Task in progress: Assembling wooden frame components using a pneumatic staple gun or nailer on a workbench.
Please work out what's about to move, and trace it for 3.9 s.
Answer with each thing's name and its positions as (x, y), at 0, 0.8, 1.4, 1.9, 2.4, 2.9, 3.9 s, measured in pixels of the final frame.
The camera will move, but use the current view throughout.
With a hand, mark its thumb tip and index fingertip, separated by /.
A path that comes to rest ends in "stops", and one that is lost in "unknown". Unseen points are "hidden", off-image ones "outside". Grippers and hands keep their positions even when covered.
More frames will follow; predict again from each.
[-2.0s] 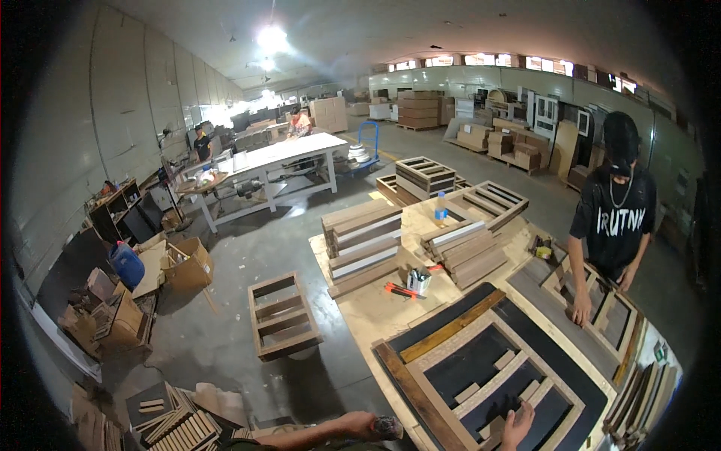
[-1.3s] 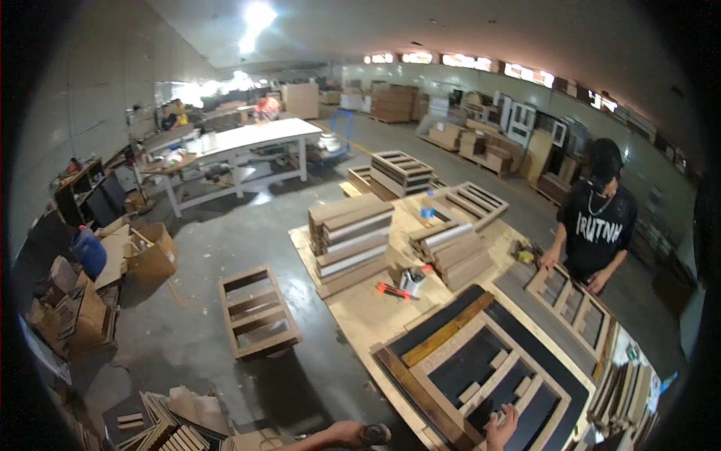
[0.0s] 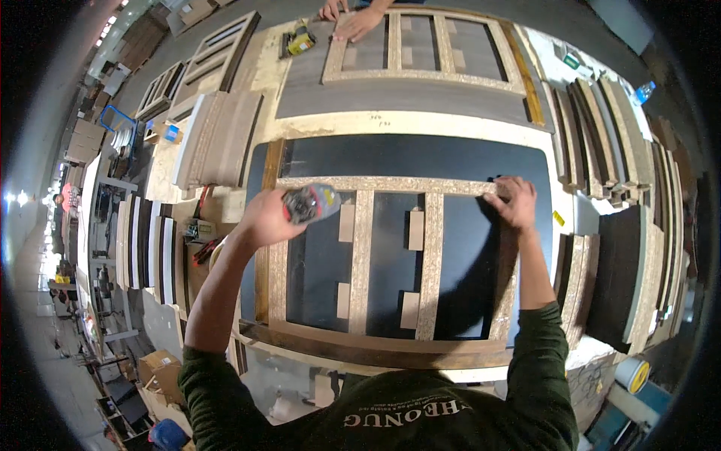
gray pneumatic staple gun: (310, 204) (332, 185) (340, 184) (389, 176) (404, 177) (409, 177) (481, 180)
left hand: (302, 225)/(296, 206) (330, 201)/(326, 188) (335, 201)/(332, 186) (383, 195)/(383, 180) (396, 195)/(399, 183) (400, 193)/(401, 182) (476, 199)/(471, 189)
right hand: (489, 196)/(499, 180) (498, 194)/(502, 188) (497, 193)/(501, 186) (511, 195)/(514, 186) (510, 196)/(513, 188) (509, 196)/(513, 187) (502, 217)/(503, 184)

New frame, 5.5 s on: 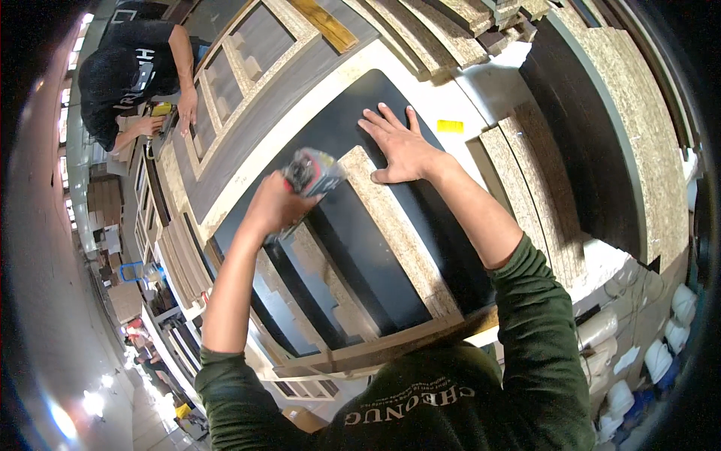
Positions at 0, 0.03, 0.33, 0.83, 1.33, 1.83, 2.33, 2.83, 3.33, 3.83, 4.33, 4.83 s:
gray pneumatic staple gun: (312, 174) (307, 182) (265, 326) (287, 399) (281, 409) (264, 420) (262, 450) outside (282, 428) (265, 415) (250, 393) (251, 381)
left hand: (315, 201)/(306, 187) (311, 206)/(302, 193) (284, 333)/(274, 314) (311, 398)/(301, 380) (302, 409)/(289, 398) (286, 416)/(276, 413) outside/(292, 447) outside outside (267, 442)/(277, 425) (260, 414)/(268, 402) (259, 390)/(262, 381)
right hand: (378, 176)/(366, 121) (378, 176)/(366, 120) (380, 166)/(361, 114) (340, 393)/(331, 378) (302, 412)/(302, 401) (278, 410)/(284, 409) (243, 435)/(251, 430) (249, 423)/(260, 422) (294, 370)/(294, 386) (270, 373)/(279, 385) (248, 370)/(261, 377) (258, 372)/(267, 377)

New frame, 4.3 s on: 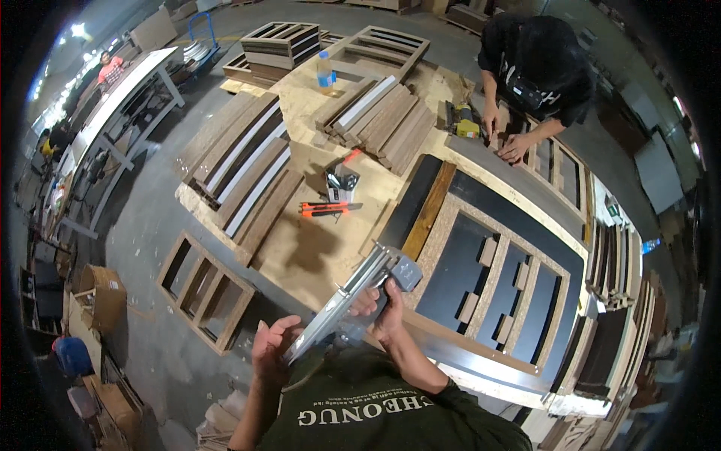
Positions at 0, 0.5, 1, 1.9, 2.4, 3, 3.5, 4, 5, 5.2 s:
gray pneumatic staple gun: (351, 299) (313, 277) (326, 254) (308, 261) (308, 261) (308, 261) (308, 261) (308, 261) hidden hidden
wooden frame with two crossbars: (498, 280) (498, 280) (498, 280) (477, 273) (445, 250) (235, 270) (154, 341) (133, 349) (112, 316) (106, 320)
left hand: (257, 322)/(298, 321) (288, 292)/(297, 287) (302, 256)/(303, 239) (416, 292)/(408, 261) (381, 308)/(369, 268) (201, 357)/(181, 349) (204, 401)/(202, 402) (196, 428)/(191, 437) (167, 421)/(167, 405) (156, 424)/(153, 408)
right hand: (393, 278)/(377, 298) (328, 278)/(320, 292) (362, 282)/(368, 276) (517, 319)/(522, 317) (504, 312)/(506, 305) (299, 309)/(314, 274) (172, 358)/(162, 341) (145, 345)/(137, 336) (90, 305)/(81, 290) (91, 290)/(84, 269)

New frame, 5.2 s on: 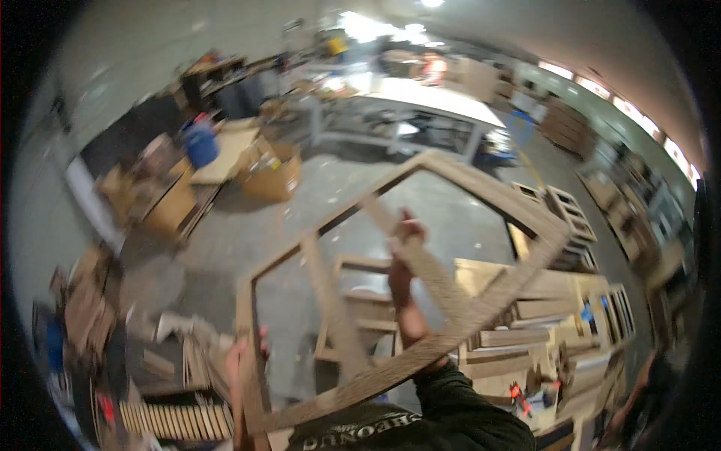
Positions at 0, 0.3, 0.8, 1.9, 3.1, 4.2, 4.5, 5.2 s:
wooden frame with two crossbars: (377, 288) (352, 287) (368, 292) (321, 286) (323, 288) (376, 272) (373, 298) (369, 301)
left hand: (241, 345)/(258, 335) (234, 324)/(237, 292) (237, 327)/(239, 296) (190, 371)/(174, 339) (293, 374)/(272, 365) (319, 319)/(309, 305) (324, 325)/(320, 313) (338, 336)/(333, 313)
right hand: (384, 242)/(403, 224) (433, 251)/(438, 227) (426, 264)/(438, 244) (349, 290)/(350, 297) (345, 321)/(340, 324) (379, 304)/(372, 306) (379, 323)/(372, 325) (384, 342)/(388, 331)

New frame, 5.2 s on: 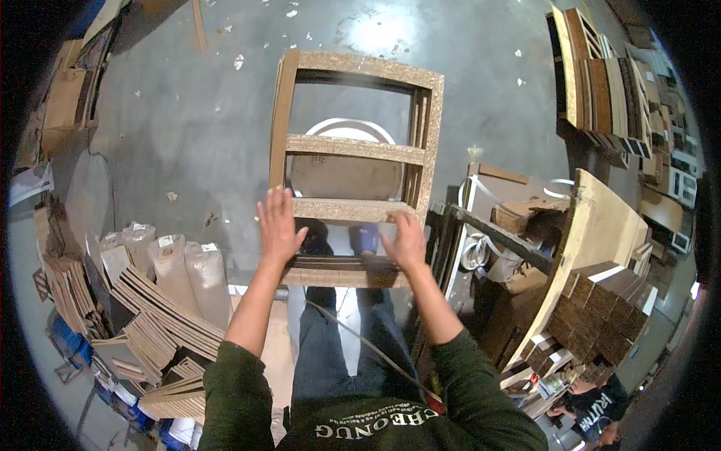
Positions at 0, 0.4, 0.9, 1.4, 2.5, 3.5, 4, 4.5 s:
wide particleboard strip: hidden hidden hidden hidden hidden (576, 331) (578, 330) (542, 388)
wide particleboard strip: hidden hidden hidden hidden hidden (563, 339) (566, 341) (524, 398)
left hand: (301, 226)/(285, 189) (304, 215)/(313, 197) (314, 217)/(311, 190) (279, 193)/(276, 197) (277, 282)/(256, 275) (494, 358)/(507, 344) (534, 327)/(563, 318) (466, 419)/(478, 391)
right hand: (382, 236)/(391, 214) (394, 215)/(386, 203) (390, 216)/(390, 191) (419, 184)/(417, 188) (413, 222)/(436, 215) (415, 437)/(425, 427) (429, 446)/(439, 440) outside/(471, 438)

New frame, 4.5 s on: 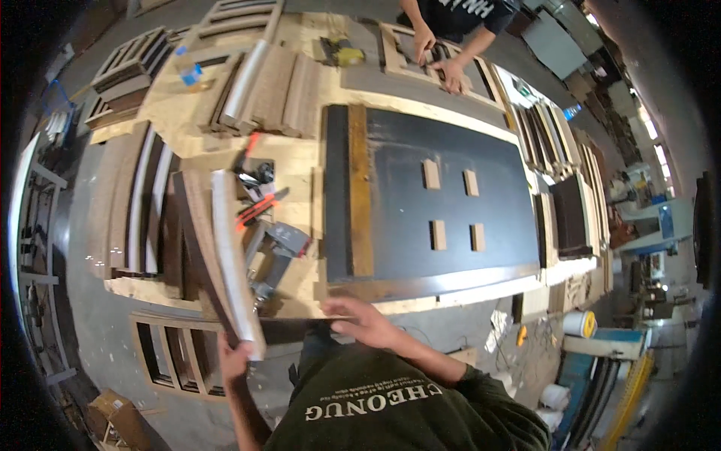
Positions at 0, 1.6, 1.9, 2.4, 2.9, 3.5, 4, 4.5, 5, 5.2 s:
wide particleboard strip: (205, 257) (364, 203) (363, 202) (381, 211) stops
wide particleboard strip: (234, 262) (487, 205) (510, 209) stops
narrow wooden slat: hidden hidden hidden (530, 232) (530, 229) (530, 218) (527, 232) (471, 232) (443, 205) (439, 201)
narrow wooden slat: hidden hidden hidden (536, 233) (538, 233) (528, 225) (535, 229) (477, 220) (472, 200) (475, 196)
left hand: (247, 341)/(235, 318) (365, 251)/(353, 227) (361, 247)/(345, 227) (515, 268)/(514, 249) (531, 264)/(534, 237) (532, 251)/(535, 227) (537, 289)/(530, 260) (488, 272)/(471, 261) (452, 247)/(447, 228) (446, 241)/(443, 224)
right hand: (335, 323)/(326, 300) (480, 223)/(491, 213) (498, 225)/(508, 217) (539, 266)/(548, 263) (539, 268)/(548, 259) (546, 272)/(552, 265) (536, 254)/(530, 235) (491, 246)/(484, 224) (477, 220)/(483, 202) (476, 215)/(481, 198)

